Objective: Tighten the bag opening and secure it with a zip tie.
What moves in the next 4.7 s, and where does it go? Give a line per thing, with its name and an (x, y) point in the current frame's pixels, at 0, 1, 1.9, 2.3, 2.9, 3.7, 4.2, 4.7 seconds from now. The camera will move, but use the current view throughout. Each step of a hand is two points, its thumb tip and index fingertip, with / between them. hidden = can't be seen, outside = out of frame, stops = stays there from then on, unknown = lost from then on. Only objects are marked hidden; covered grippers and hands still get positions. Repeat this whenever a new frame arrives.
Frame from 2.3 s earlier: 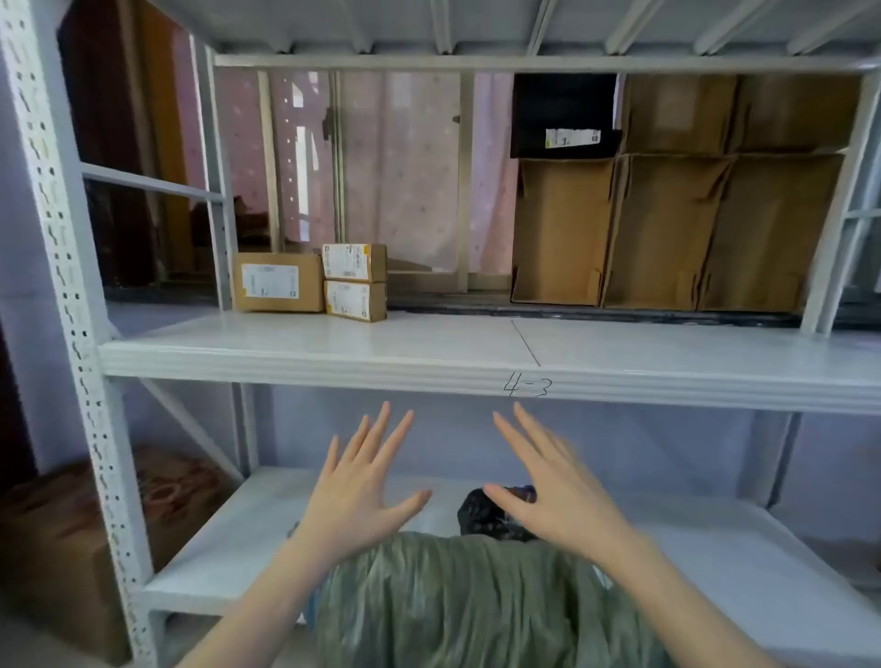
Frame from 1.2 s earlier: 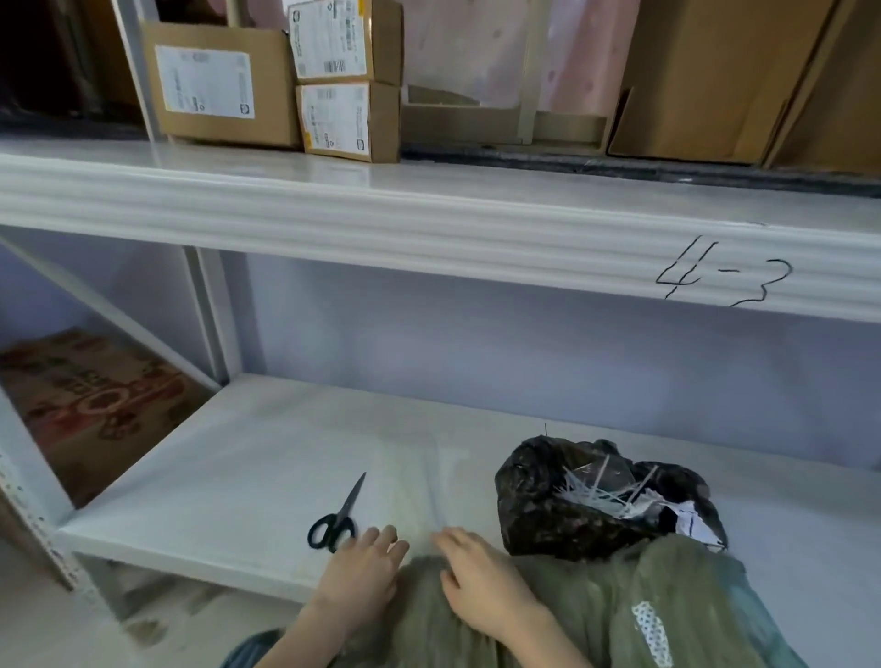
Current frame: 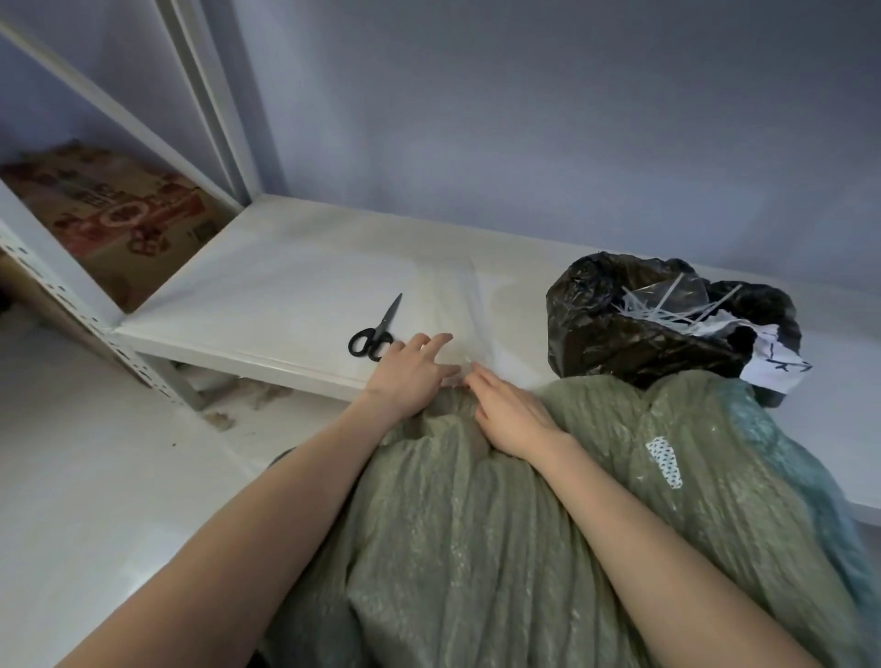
green woven sack with blue stripes: (509, 537) (509, 537) (509, 537) (509, 537) (558, 558) (655, 574) (629, 588) (616, 554)
white zip tie: hidden hidden (473, 319) (620, 293) (801, 305) outside outside outside
left hand: (442, 372)/(460, 361) (438, 375)/(432, 374) (467, 274)/(472, 276) (587, 222)/(585, 235) (617, 468)/(546, 406) outside/(689, 345) (726, 439)/outside (625, 315)/(559, 306)
right hand: (481, 404)/(464, 377) (484, 407)/(463, 381) (495, 359)/(484, 329) (617, 264)/(600, 297) (813, 476)/outside outside (852, 495)/(777, 380) (793, 447)/(841, 360)

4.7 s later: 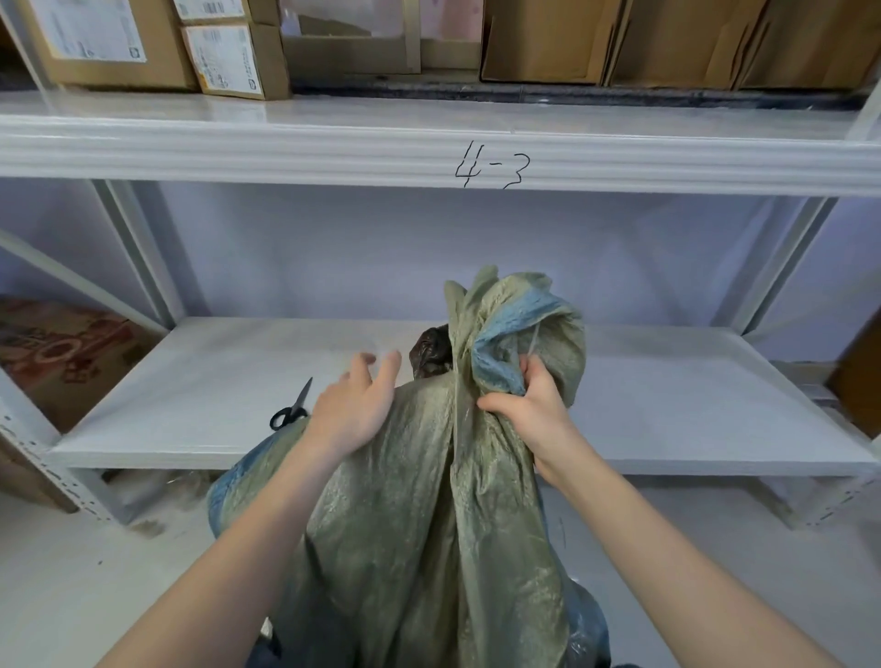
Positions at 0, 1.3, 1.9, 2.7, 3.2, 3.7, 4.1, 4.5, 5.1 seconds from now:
green woven sack with blue stripes: (440, 496) (456, 479) (459, 478) (458, 488) (451, 505) (451, 509) (451, 513) (456, 509) (460, 510)
white zip tie: (531, 350) hidden hidden hidden (522, 354) (538, 383) (554, 334) (517, 368) (509, 375)
left hand: (398, 353)/(382, 357) (450, 349)/(468, 360) (456, 385)/(477, 395) (465, 385)/(473, 347) (469, 376)/(456, 352) (446, 358)/(447, 358) (423, 331)/(447, 345) (437, 337)/(461, 356) (448, 342)/(451, 326)
right hand: (476, 398)/(489, 356) (461, 385)/(489, 341) (451, 377)/(473, 346) (461, 375)/(499, 339) (511, 348)/(503, 385) (527, 340)/(510, 368) (544, 330)/(515, 351) (520, 338)/(501, 357) (490, 366)/(472, 379)

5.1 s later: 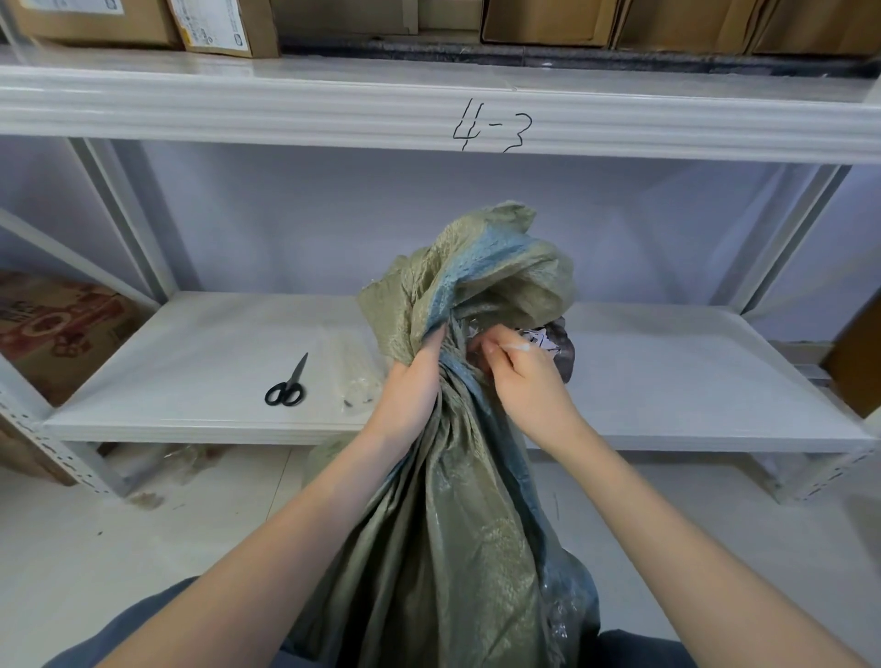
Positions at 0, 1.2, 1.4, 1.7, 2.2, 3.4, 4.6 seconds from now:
white zip tie: (507, 347) (462, 366) (466, 356) (460, 362) (476, 353) (480, 339) (472, 343)
left hand: (444, 313)/(447, 296) (440, 345)/(409, 341) (438, 352)/(421, 350) (434, 357)/(428, 379) (467, 357)/(429, 333) (468, 339)/(465, 336) (471, 348)/(463, 344)
right hand: (487, 339)/(469, 351) (454, 355)/(436, 352) (448, 352)/(431, 347) (441, 359)/(419, 356) (460, 353)/(440, 346) (467, 339)/(448, 337) (466, 352)/(465, 335)

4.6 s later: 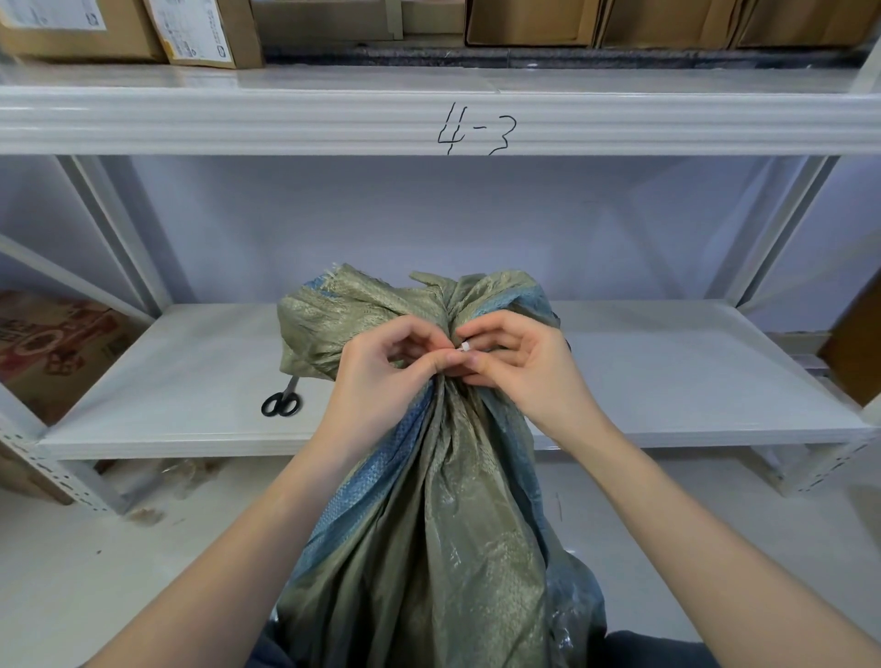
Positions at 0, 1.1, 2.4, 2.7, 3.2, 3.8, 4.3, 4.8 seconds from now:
left hand: (463, 353)/(454, 350) (455, 346)/(459, 335) (458, 355)/(457, 350) (458, 355)/(457, 353) (461, 358)/(459, 356) (456, 363)/(453, 363) (452, 364)/(447, 367) (454, 367)/(454, 363)
right hand: (458, 357)/(456, 340) (480, 347)/(480, 337) (484, 334)/(477, 351) (477, 330)/(473, 350) (462, 349)/(462, 356) (470, 345)/(470, 356) (477, 339)/(482, 352) (457, 351)/(458, 359)

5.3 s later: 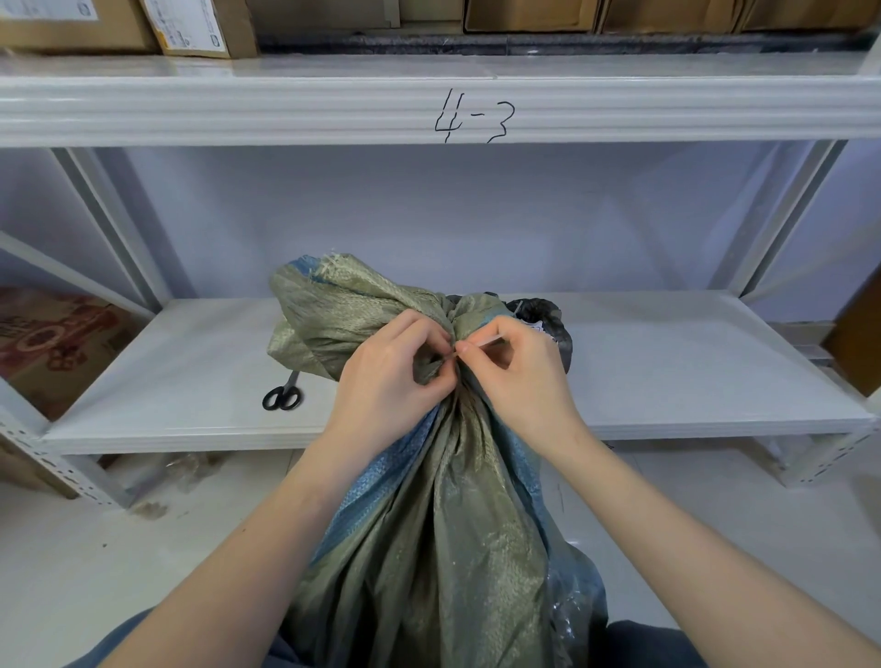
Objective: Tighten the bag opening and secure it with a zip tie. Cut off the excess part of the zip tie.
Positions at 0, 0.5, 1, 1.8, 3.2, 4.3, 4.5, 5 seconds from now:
green woven sack with blue stripes: (440, 489) (440, 485) (443, 481) (446, 484) (447, 492) (438, 447) stops
white zip tie: (471, 347) (470, 344) (477, 336) (487, 346) (487, 341) (472, 374) stops
left hand: (451, 361)/(444, 358) (449, 361)/(443, 358) (447, 361)/(439, 360) (456, 365)/(447, 360) (447, 372)/(452, 364) (226, 376)/(226, 347) (250, 393)/(244, 367) (297, 403)/(286, 376)
right hand: (461, 342)/(464, 351) (476, 326)/(482, 340) (449, 347)/(461, 351) (471, 350)/(461, 363) (468, 349)/(470, 350) (245, 352)/(232, 315) (259, 371)/(246, 340) (301, 392)/(293, 355)

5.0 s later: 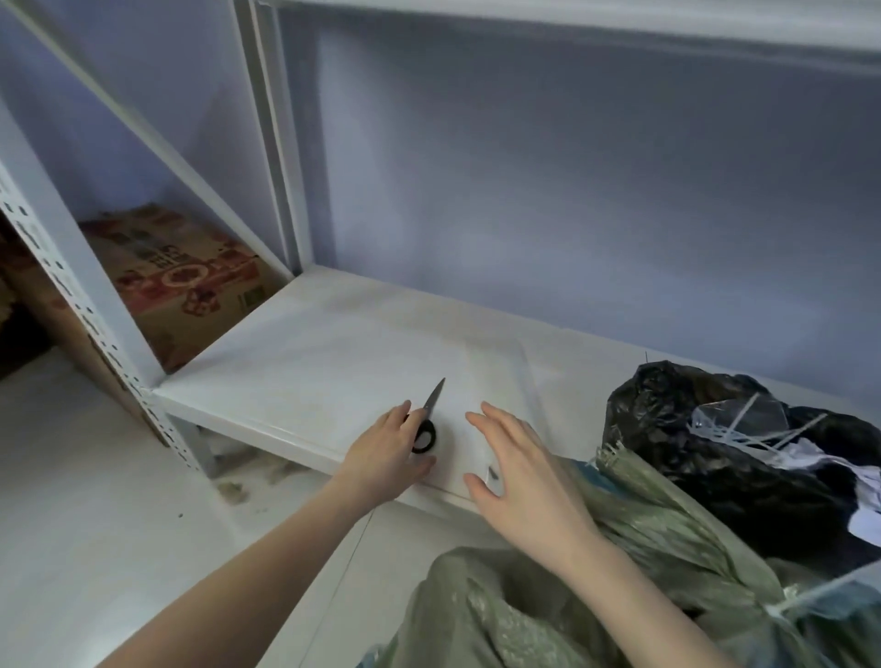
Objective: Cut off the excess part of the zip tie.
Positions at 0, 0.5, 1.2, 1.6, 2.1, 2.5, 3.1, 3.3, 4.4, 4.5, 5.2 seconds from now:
white zip tie: (819, 594) (819, 594) (819, 594) (819, 594) (819, 594) (832, 561) (849, 538) outside outside outside outside
black-handled scissors: (425, 416) (427, 426) outside outside outside outside outside outside outside outside outside
left hand: (433, 452)/(425, 407) (430, 460)/(423, 421) outside outside (842, 610)/(836, 551) (849, 588)/(870, 584) (872, 531)/(847, 546) outside outside outside outside
right hand: (464, 465)/(462, 402) (489, 452)/(481, 400) outside outside outside outside outside outside outside outside outside

